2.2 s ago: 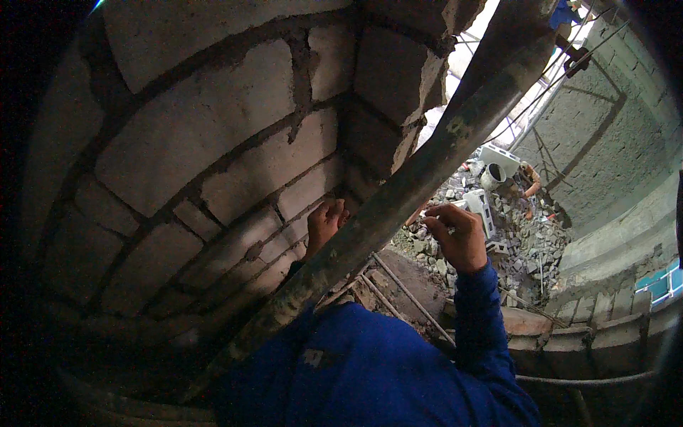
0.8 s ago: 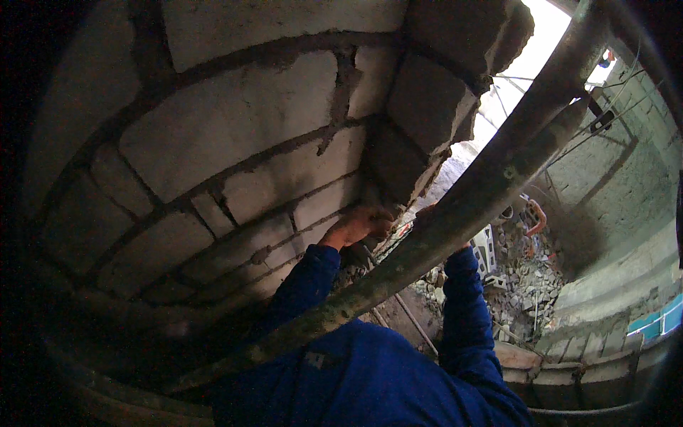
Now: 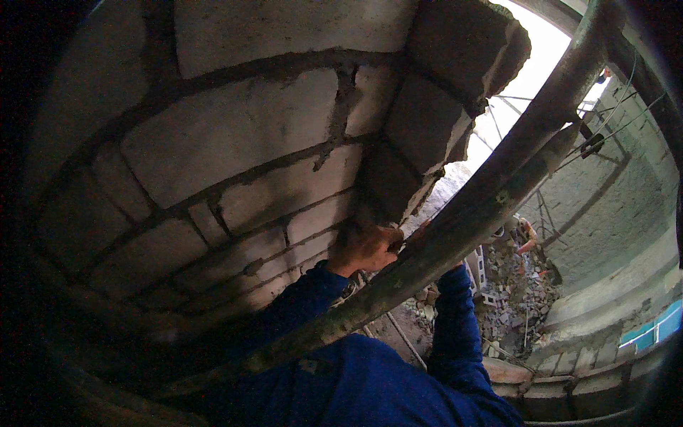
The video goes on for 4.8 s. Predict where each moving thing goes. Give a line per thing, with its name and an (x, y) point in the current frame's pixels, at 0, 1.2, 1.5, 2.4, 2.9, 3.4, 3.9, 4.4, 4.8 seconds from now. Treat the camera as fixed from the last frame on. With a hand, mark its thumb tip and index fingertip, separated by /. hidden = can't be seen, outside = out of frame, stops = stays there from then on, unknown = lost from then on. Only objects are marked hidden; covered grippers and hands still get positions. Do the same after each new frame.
left hand: (396, 254)/(399, 244) (396, 254)/(397, 240) (393, 256)/(393, 246) (370, 272)/(371, 271) (332, 248)/(337, 249) (410, 219)/(410, 225) (403, 241)/(403, 233) (394, 247)/(397, 231) (394, 248)/(397, 227)
right hand: (424, 241)/(422, 232) (417, 240)/(420, 227) (430, 228)/(425, 216) (460, 227)/(436, 221) (449, 240)/(429, 242) (435, 229)/(429, 223) (442, 229)/(434, 225) (426, 221)/(420, 216) (425, 218)/(417, 211)

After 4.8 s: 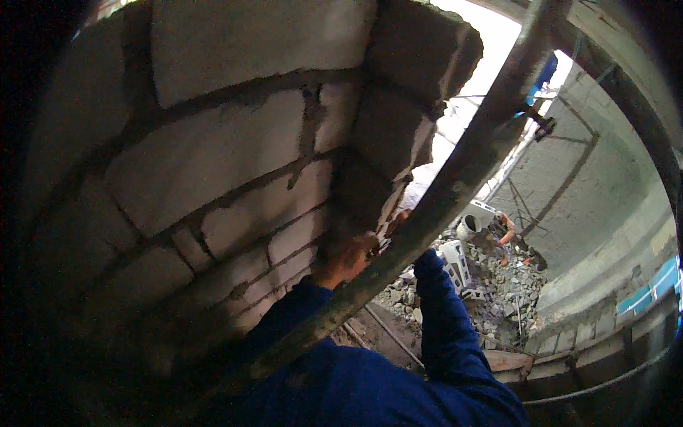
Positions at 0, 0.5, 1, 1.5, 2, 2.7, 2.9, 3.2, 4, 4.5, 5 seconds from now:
thin string line: (385, 237) hidden hidden hidden (385, 252) (366, 255) (370, 253) (366, 256) (373, 256) (373, 254) (373, 268)
left hand: (372, 255)/(373, 234) (366, 261)/(368, 246) (363, 257)/(369, 245) (356, 253)/(362, 239) (362, 253)/(368, 249) (366, 263)/(372, 257) (366, 264)/(373, 258) (357, 255)/(363, 250) (368, 267)/(373, 253) (370, 266)/(374, 253) (369, 264)/(366, 251)
right hand: (399, 223)/(391, 217) (390, 230)/(386, 217) (414, 221)/(395, 223) (397, 219)/(390, 205) (406, 252)/(402, 248) (364, 263)/(375, 257) (365, 260)/(378, 259) (367, 268)/(375, 268) (372, 265)/(380, 263) (375, 264)/(383, 262) (378, 280)/(384, 279)

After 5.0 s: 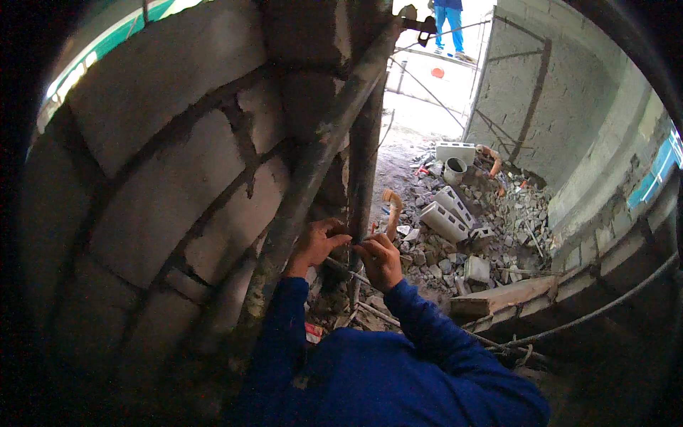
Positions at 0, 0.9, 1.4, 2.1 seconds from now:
thin string line: (352, 241) (355, 249) (357, 253) (374, 237)
left hand: (348, 239)/(342, 227) (328, 247)/(326, 242) (346, 218)/(337, 202) (344, 224)/(347, 211)
right hand: (359, 250)/(364, 247) (328, 249)/(315, 229) (365, 263)/(359, 258) (389, 243)/(387, 239)

